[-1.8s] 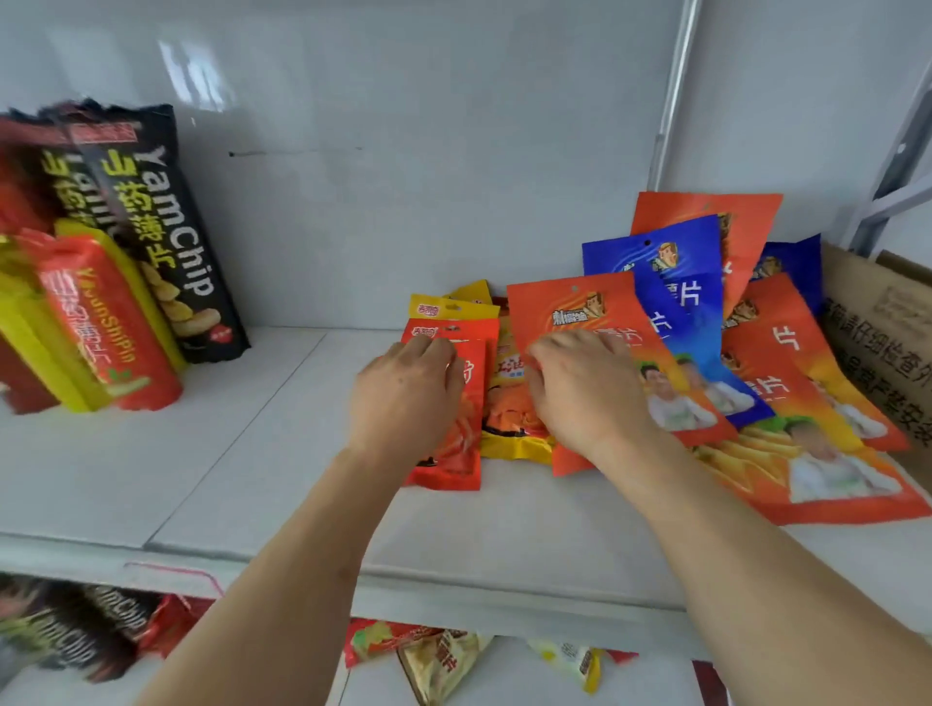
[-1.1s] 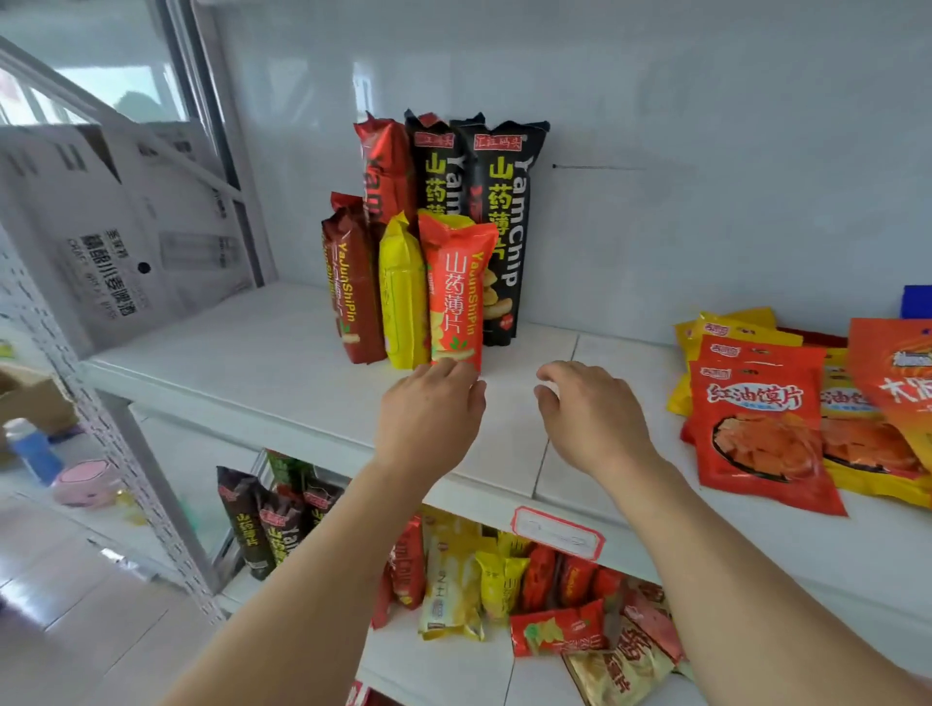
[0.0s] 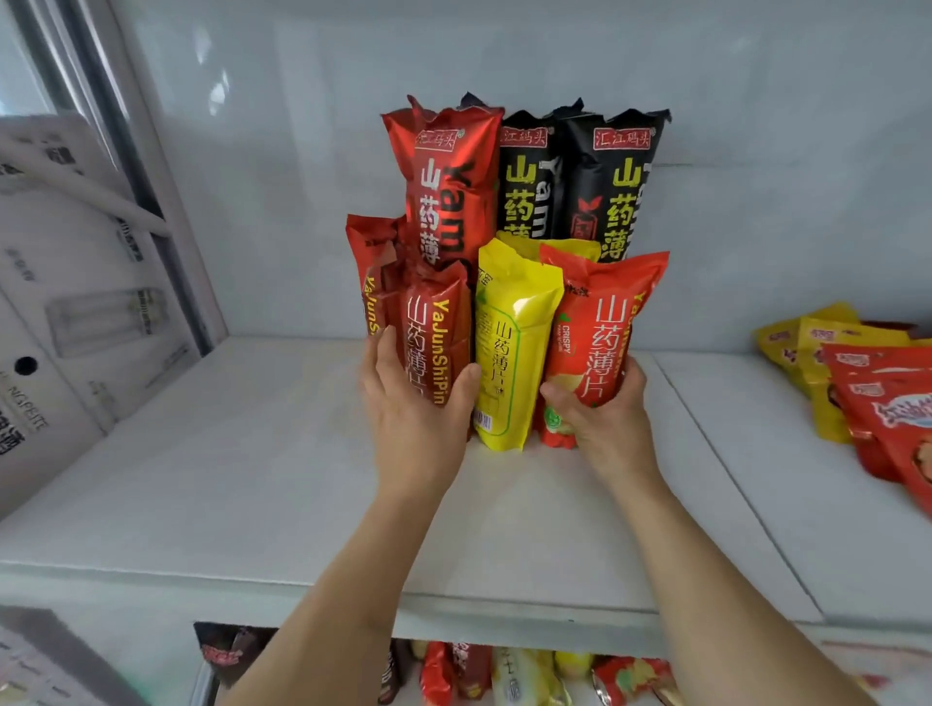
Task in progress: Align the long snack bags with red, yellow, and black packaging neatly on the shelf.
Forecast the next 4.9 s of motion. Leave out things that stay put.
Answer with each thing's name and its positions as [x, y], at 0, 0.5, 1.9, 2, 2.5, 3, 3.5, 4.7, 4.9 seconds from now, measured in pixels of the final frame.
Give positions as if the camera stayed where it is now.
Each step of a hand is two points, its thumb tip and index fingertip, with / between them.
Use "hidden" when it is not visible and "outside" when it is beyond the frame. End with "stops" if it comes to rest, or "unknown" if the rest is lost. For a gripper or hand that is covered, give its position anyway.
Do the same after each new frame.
dark red short yam chip bag: [435, 349] [442, 354] [241, 390] [189, 391] [56, 375] [40, 355] outside stops
bright red short yam chip bag: [594, 344] [592, 351] [410, 397] [355, 390] [209, 348] [188, 333] [181, 335] stops
yellow short yam chip bag: [513, 346] [513, 346] [513, 346] [513, 346] [513, 346] [513, 346] [513, 346] [467, 348] [450, 349]
yellow short yam chip bag: [553, 249] [553, 249] [553, 249] [553, 249] [553, 249] [553, 249] [553, 249] [548, 317] [545, 320]
left hand: [476, 365]/[390, 329] [467, 385]/[415, 345] [299, 455]/[255, 407] [250, 461]/[201, 408] [143, 441]/[93, 387] [131, 430]/[84, 397] [231, 436]/[217, 412] [498, 421]/[443, 361] [475, 420]/[437, 370]
right hand: [544, 386]/[604, 350] [556, 397]/[598, 369] [380, 471]/[429, 413] [325, 464]/[373, 408] [187, 403]/[256, 358] [178, 400]/[264, 359] [276, 414]/[305, 394] [510, 340]/[550, 325] [513, 348]/[547, 329]

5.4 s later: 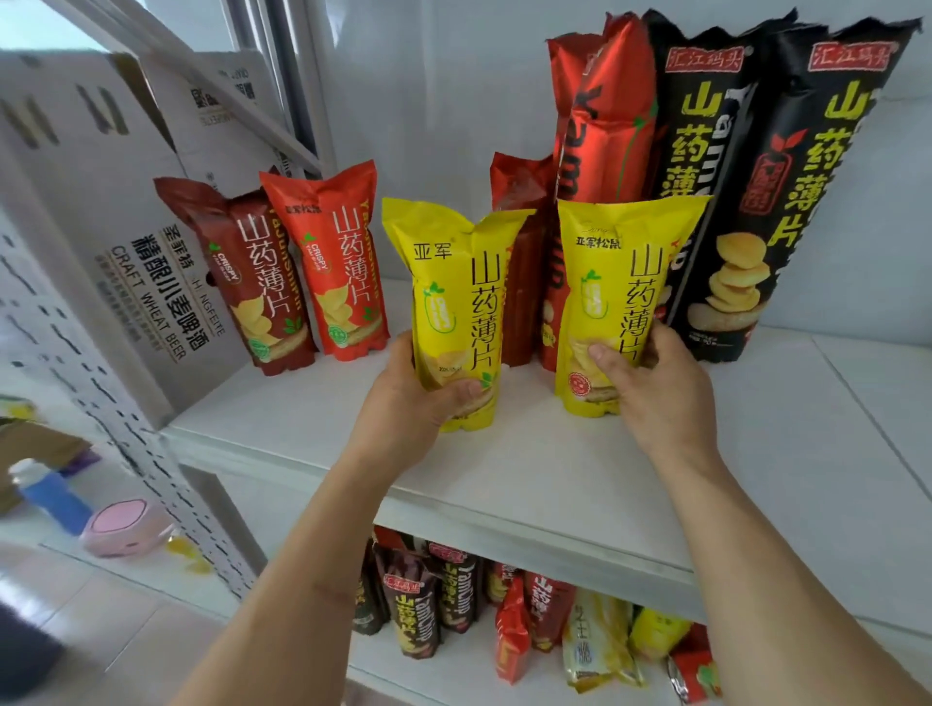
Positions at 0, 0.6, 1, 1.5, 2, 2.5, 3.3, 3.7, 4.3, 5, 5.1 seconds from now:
yellow short yam chip bag: [454, 310] [265, 311] [213, 302] [211, 299] [204, 307] stops
yellow short yam chip bag: [617, 303] [379, 307] [310, 299] [307, 293] [300, 296] stops
dark red short yam chip bag: [521, 277] [521, 277] [521, 277] [521, 277] [521, 277] [521, 277] [541, 277] [553, 280] [580, 291] [574, 298] [574, 298]
bright red short yam chip bag: [513, 186] [513, 186] [513, 186] [513, 186] [513, 186] [513, 186] [503, 228] [512, 235] [506, 244] [507, 256] [501, 256]
left hand: [478, 387]/[442, 334] [295, 383]/[274, 353] [238, 365]/[202, 324] [231, 376]/[199, 354] [356, 389]/[353, 377] [459, 273]/[446, 267] [481, 197]/[486, 205] [523, 244]/[509, 234] [521, 262]/[499, 248] [524, 297]/[497, 265] [519, 294]/[487, 267]
right hand: [596, 342]/[615, 318] [361, 355]/[401, 318] [305, 344]/[342, 308] [299, 358]/[346, 318] [409, 357]/[433, 340] [509, 285]/[550, 253] [524, 237]/[563, 228] [513, 240]/[575, 225] [569, 251]/[642, 206] [567, 237]/[627, 212] [567, 239]/[625, 214]

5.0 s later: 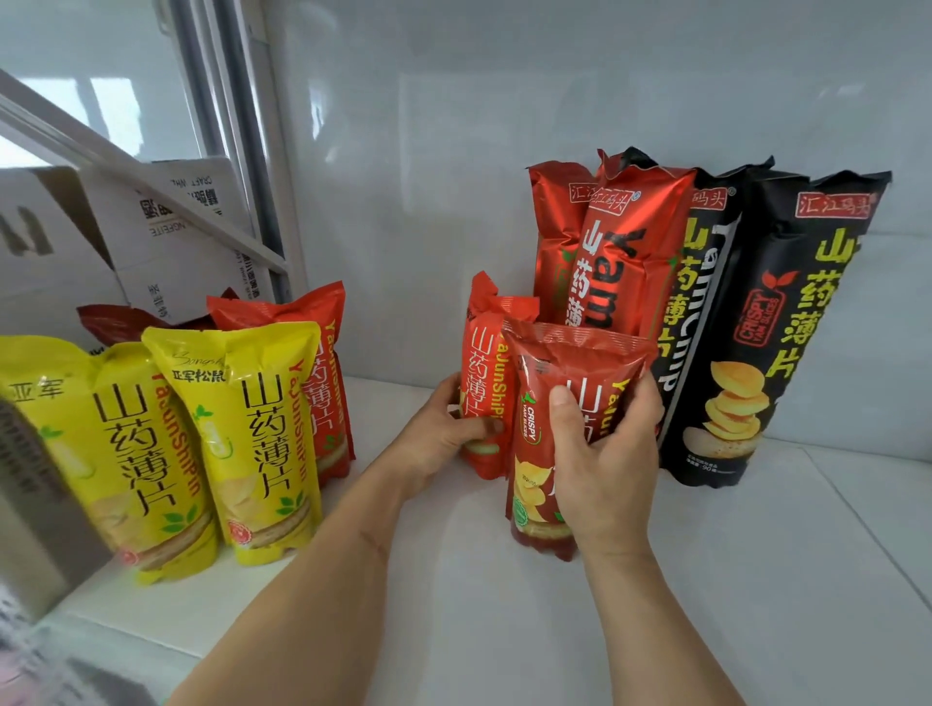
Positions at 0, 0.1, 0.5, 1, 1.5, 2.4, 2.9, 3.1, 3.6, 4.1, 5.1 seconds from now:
dark red short yam chip bag: [568, 437] [568, 437] [565, 441] [562, 446] [561, 444] [360, 459] stops
bright red short yam chip bag: [489, 376] [482, 376] [408, 369] [392, 378] [382, 382] [388, 388] stops
tall red YamChip bag: [629, 284] [629, 284] [629, 284] [629, 284] [629, 284] [629, 284] [629, 284] [629, 284] [602, 332] [568, 340] [485, 312]
tall red YamChip bag: [556, 247] [556, 247] [556, 247] [556, 247] [556, 247] [556, 247] [556, 247] [556, 247] [556, 247] [556, 247] [572, 279]
left hand: [508, 419]/[477, 377] [502, 416]/[466, 380] [441, 404]/[380, 383] [438, 426]/[351, 428] [440, 443]/[341, 443] [293, 542]/[280, 538] [408, 533]/[403, 525] [530, 528]/[519, 508] [650, 423]/[549, 371] [601, 448]/[562, 406] [515, 434]/[438, 396]
right hand: [561, 383]/[622, 346] [562, 386]/[620, 348] [562, 392]/[605, 356] [561, 395]/[605, 356] [565, 401]/[596, 363] [324, 422]/[392, 375] [472, 431]/[502, 400] [580, 436]/[601, 404] [714, 405]/[740, 382] [636, 381]/[638, 362] [545, 323]/[610, 301]

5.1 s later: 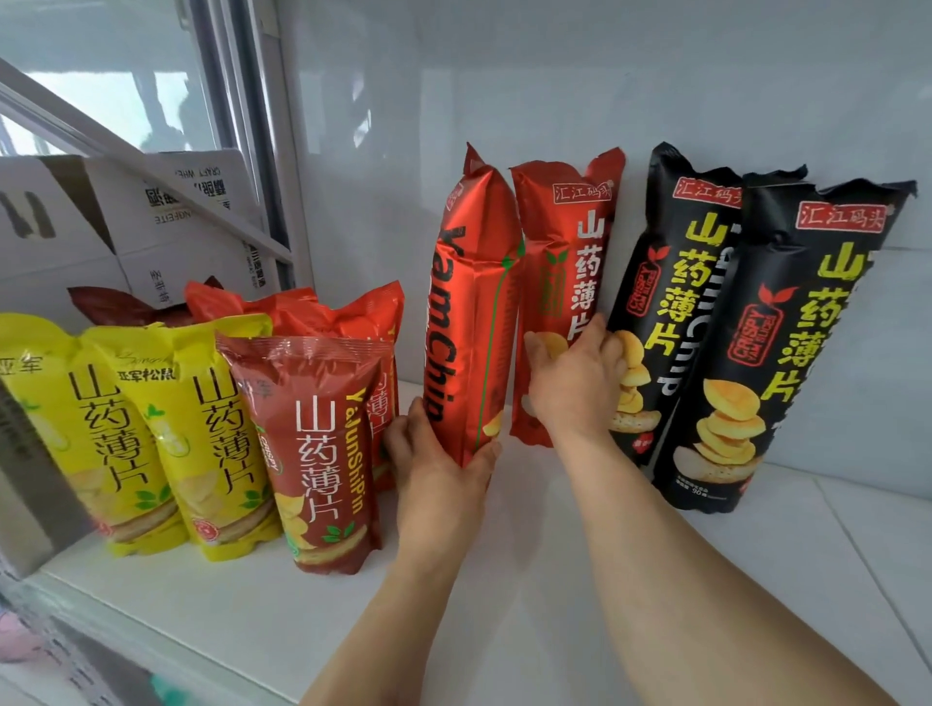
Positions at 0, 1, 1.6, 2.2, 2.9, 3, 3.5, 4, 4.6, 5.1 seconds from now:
tall red YamChip bag: [472, 313] [464, 319] [458, 331] stops
tall red YamChip bag: [565, 284] [532, 299] stops
tall black YamChip bag: [673, 298] [673, 298] [673, 298] [658, 310] [668, 312] [669, 315] [695, 347] [738, 364] outside [916, 384]
tall black YamChip bag: [779, 346] [779, 346] [779, 346] [761, 346] [771, 350] [775, 356] [829, 351] [832, 352] outside hidden
left hand: [492, 440]/[420, 395] [462, 440]/[412, 401] [624, 396]/[574, 360] [659, 373]/[626, 359] [682, 380]/[635, 349] [678, 382]/[638, 357] [679, 425]/[644, 391] [713, 448]/[666, 404] [840, 475]/[767, 433] [851, 461]/[793, 427]
right hand: [535, 328]/[607, 309] [526, 362]/[557, 349] [751, 375]/[764, 370] [712, 410]/[778, 367] [709, 436]/[764, 387] [717, 439]/[774, 391] [757, 439]/[818, 399] [787, 427]/[821, 395] outside/[909, 424] [858, 477]/[878, 408]

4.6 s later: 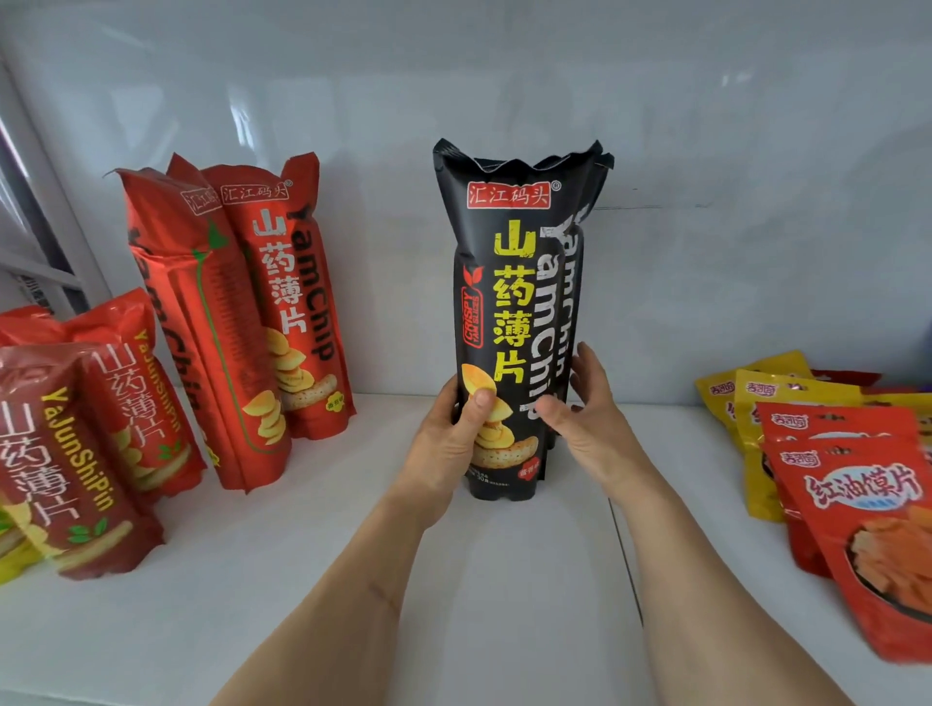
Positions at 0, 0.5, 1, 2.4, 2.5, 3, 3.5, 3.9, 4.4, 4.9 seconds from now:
tall red YamChip bag: [208, 329] [208, 329] [208, 329] [209, 316] [214, 313] [229, 321] [260, 327] [264, 330] [299, 332] [325, 331]
tall red YamChip bag: [288, 296] [288, 296] [288, 296] [288, 296] [288, 296] [296, 288] [322, 294] [346, 304] [382, 300] [403, 290]
tall black YamChip bag: [510, 320] [537, 310] [544, 303] [527, 305] stops
tall black YamChip bag: [580, 277] hidden hidden [496, 284] stops
left hand: [500, 389]/[492, 371] [528, 379]/[520, 363] [523, 389]/[505, 373] [266, 428]/[180, 397] [264, 414]/[173, 391] [230, 382]/[210, 383] [277, 396]/[209, 379] [289, 393]/[240, 371] [329, 399]/[278, 368] [353, 393]/[307, 355]
right hand: [531, 403]/[560, 343] [541, 391]/[583, 337] [549, 385]/[579, 354] [297, 332]/[343, 313] [286, 313]/[342, 290] [266, 288]/[288, 279] [289, 306]/[314, 288] [334, 305]/[349, 288] [377, 301]/[392, 280] [400, 293]/[416, 269]

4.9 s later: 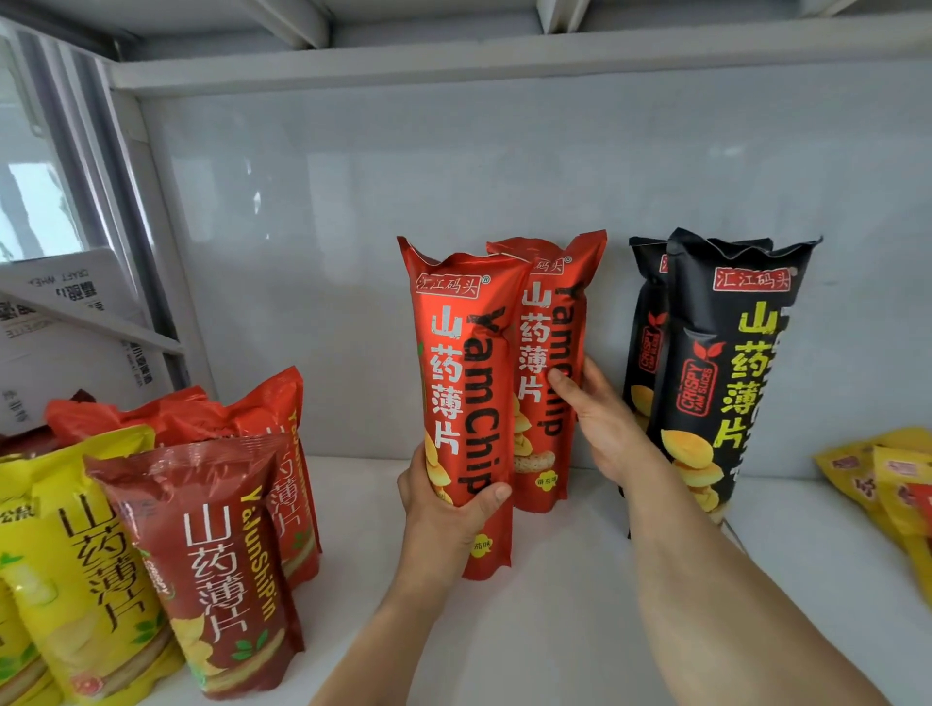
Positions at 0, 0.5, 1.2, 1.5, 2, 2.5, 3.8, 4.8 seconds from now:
dark red short yam chip bag: [26, 441] [26, 441] [26, 441] [26, 441] [26, 441] [26, 441] [26, 441] outside
dark red short yam chip bag: [211, 565] [211, 565] [211, 565] [211, 565] [211, 565] [211, 565] [227, 545] [150, 589]
tall red YamChip bag: [466, 408] [500, 400] [553, 391] stops
tall red YamChip bag: [548, 367] [599, 241] stops
left hand: [512, 477]/[440, 431] [478, 449]/[478, 434] [539, 459]/[517, 455] [534, 465]/[516, 459] [483, 522]/[471, 514] [302, 633]/[303, 629] [200, 606]/[160, 553] [40, 440]/[5, 444]
right hand: [544, 369]/[547, 342] [516, 460]/[554, 411] [526, 466]/[557, 428] [532, 465]/[558, 433] [534, 495]/[555, 470] [414, 566]/[453, 517] [170, 536]/[243, 468] [50, 553]/[129, 477]

